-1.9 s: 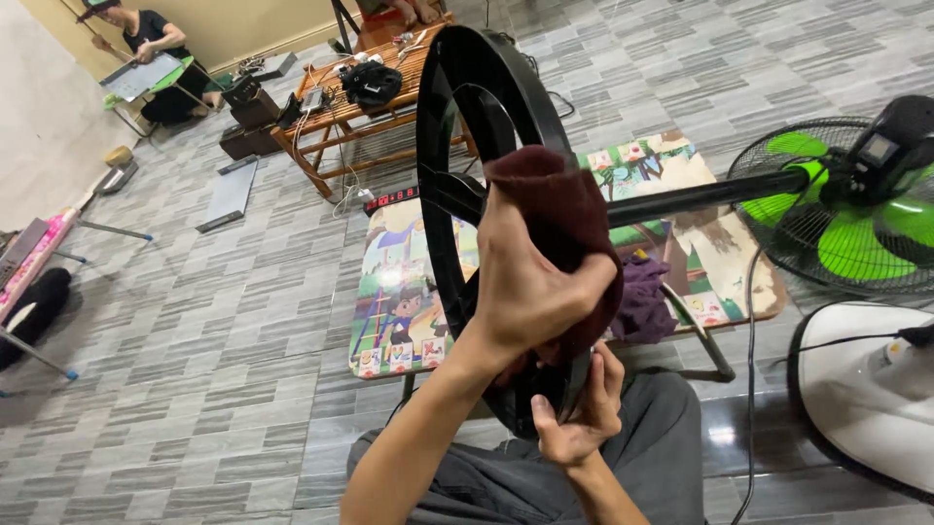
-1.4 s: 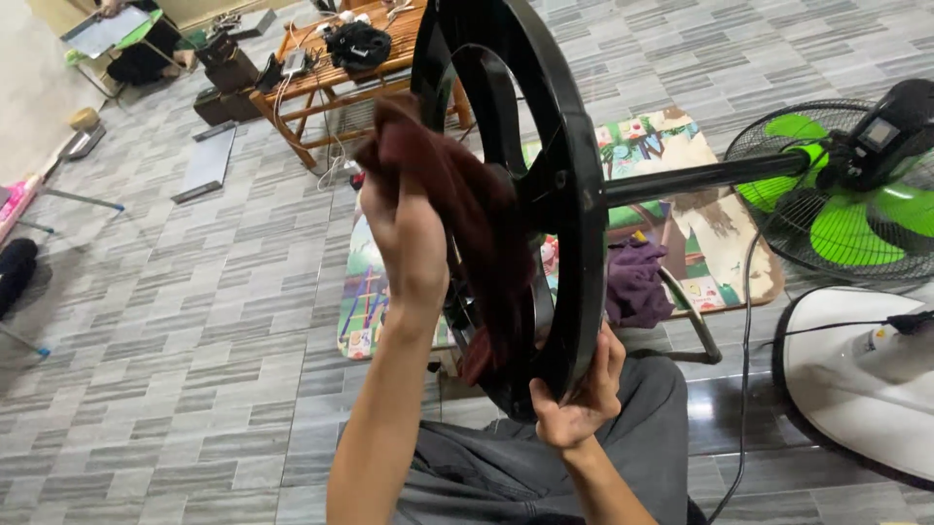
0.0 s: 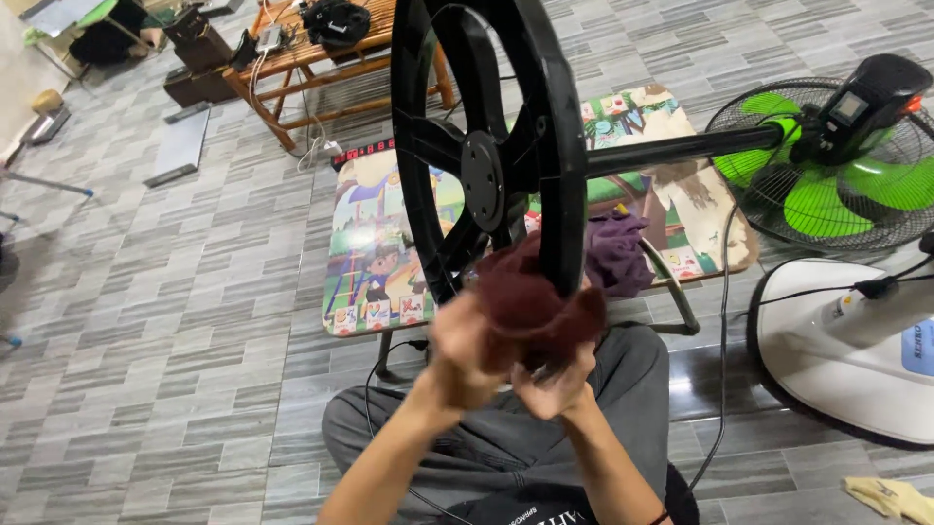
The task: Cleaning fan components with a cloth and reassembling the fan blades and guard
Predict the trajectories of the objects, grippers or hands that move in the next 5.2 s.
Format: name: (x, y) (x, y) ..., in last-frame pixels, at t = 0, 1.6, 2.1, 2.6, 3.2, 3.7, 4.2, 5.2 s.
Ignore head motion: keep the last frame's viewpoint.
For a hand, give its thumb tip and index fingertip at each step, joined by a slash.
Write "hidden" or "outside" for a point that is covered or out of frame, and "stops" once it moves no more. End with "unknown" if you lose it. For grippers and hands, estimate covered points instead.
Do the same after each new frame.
black pedestal fan with green blades: (668, 152) (522, 146) (524, 158) (526, 168) (596, 95) (585, 106) (653, 83) (679, 79)
maroon cloth: (533, 303) (353, 225) (269, 174) (361, 230) (343, 202) (361, 226) stops
purple cloth: (616, 254) (616, 254) (616, 254) (616, 254) (616, 254) (616, 254) (616, 254) (599, 227)
left hand: (515, 328)/(516, 296) (348, 201)/(347, 203) (246, 184)/(238, 158) (334, 215)/(331, 205) (359, 203)/(357, 192) (515, 291)/(445, 138) (526, 265)/(484, 150) (531, 257)/(495, 150)
right hand: (515, 361)/(596, 304) (561, 379)/(587, 318) unknown

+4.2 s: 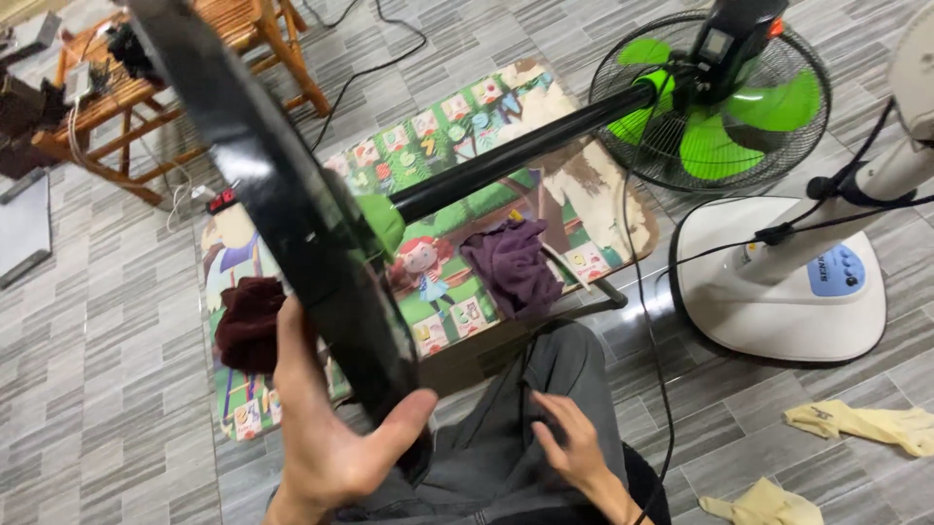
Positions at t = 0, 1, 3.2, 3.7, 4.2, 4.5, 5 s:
black pedestal fan with green blades: (518, 152) (546, 142) hidden hidden (507, 141) (543, 163) (571, 169)
purple cloth: (514, 267) (523, 245) (488, 156) (614, 110) (555, 143) (450, 209) (485, 187)
right hand: (535, 426)/(534, 396) (548, 222)/(544, 209) (492, 134)/(525, 110) (630, 103)/(640, 131) (521, 134)/(522, 125) (433, 227)/(410, 193) (464, 197)/(441, 162)

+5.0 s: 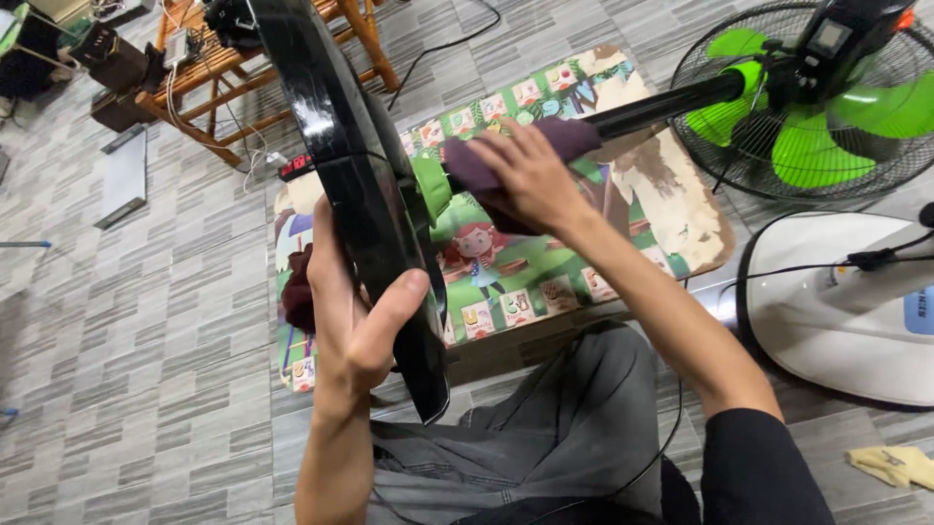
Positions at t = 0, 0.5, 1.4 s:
purple cloth: (514, 163) (491, 165) (529, 153)
left hand: (413, 284)/(382, 187) (402, 287)/(371, 183) (390, 261)/(371, 170)
right hand: (492, 172)/(471, 135) (475, 152)/(485, 148) (488, 180)/(476, 139)

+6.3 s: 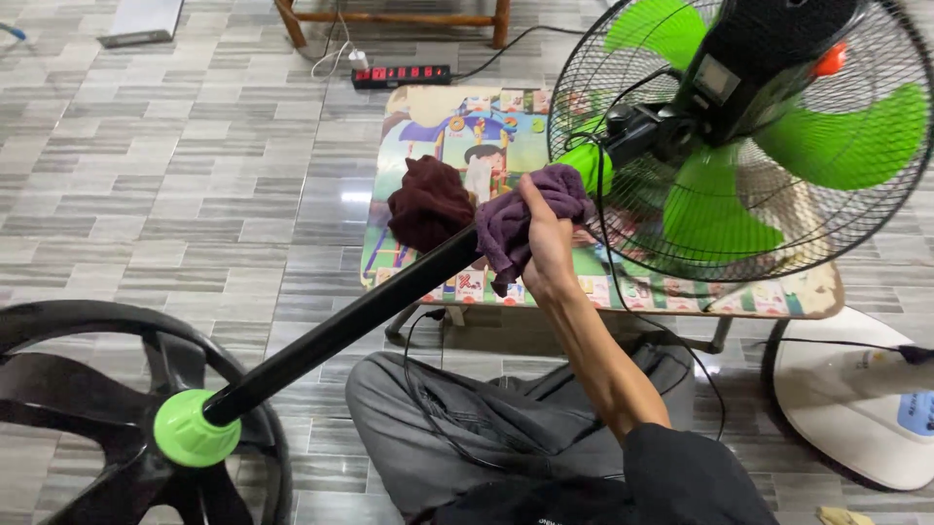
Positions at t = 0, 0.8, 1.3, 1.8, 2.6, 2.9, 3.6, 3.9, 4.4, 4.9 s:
purple cloth: (525, 219) (502, 228) (505, 233) (687, 257) (551, 123) (577, 88) (579, 105) (587, 129) (556, 133) (569, 114)
right hand: (524, 171)/(529, 191) (506, 190)/(505, 205) (505, 208)/(506, 201) (746, 248)/(676, 191) (548, 103)/(568, 113) (590, 62)/(578, 72) (577, 143)/(586, 106) (590, 163)/(594, 152) (543, 117)/(543, 89) (572, 119)/(584, 89)

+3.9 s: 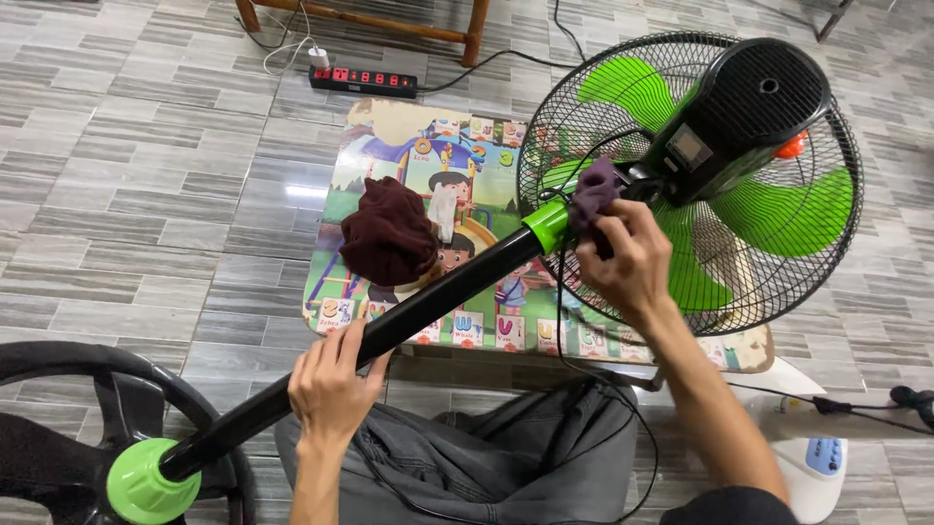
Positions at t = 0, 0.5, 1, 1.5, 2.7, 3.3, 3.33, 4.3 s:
purple cloth: (595, 197) (568, 200) (581, 181) (544, 255) (609, 192) (579, 235) (573, 235) (604, 217)
right hand: (595, 231)/(601, 220) (557, 183)/(558, 152) (583, 186)/(601, 160) (599, 223)/(567, 219) (580, 217)/(593, 188) (635, 205)/(576, 185) (629, 206)/(571, 187) (599, 212)/(601, 195)

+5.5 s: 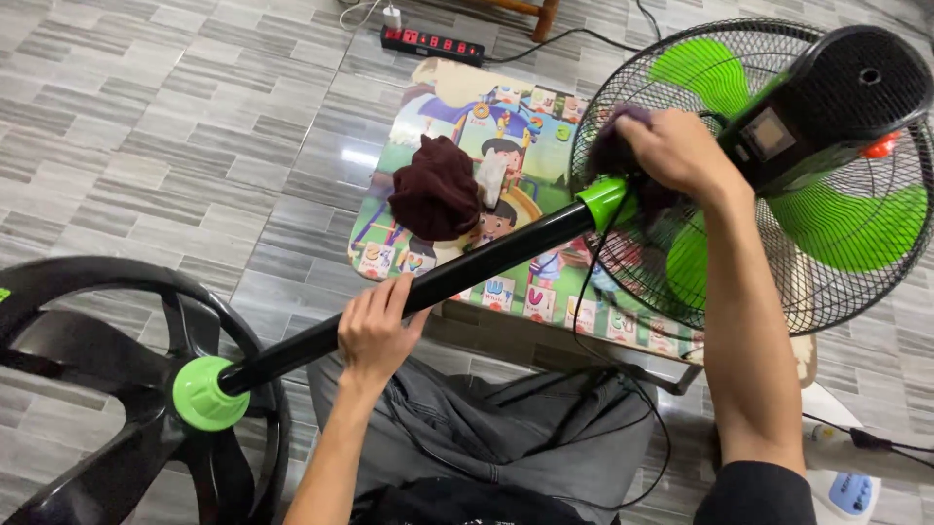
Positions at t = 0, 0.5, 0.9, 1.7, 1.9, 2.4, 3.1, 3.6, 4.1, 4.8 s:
black pedestal fan with green blades: (445, 281) (442, 281) (447, 279) (458, 272) (451, 277) (456, 271) (461, 271) (462, 279) (459, 279) (458, 270)
purple cloth: (628, 157) (569, 228) (482, 348) (536, 265) (567, 236) (542, 258) (441, 321) (449, 288) (569, 242) (534, 282)
left hand: (429, 298)/(407, 275) (430, 299)/(410, 274) (434, 296)/(412, 271) (442, 294)/(418, 272) (439, 297)/(417, 272) (440, 296)/(418, 271) (403, 330)/(381, 248) (380, 307)/(374, 244) (377, 289)/(397, 260) (410, 280)/(410, 268)
right hand: (607, 127)/(621, 155) (529, 253)/(533, 228) (513, 328)/(512, 315) (548, 229)/(568, 229) (520, 241)/(552, 215) (504, 248)/(568, 239) (450, 291)/(486, 275) (401, 325)/(382, 297) (545, 254)/(581, 236) (545, 243)/(566, 220)

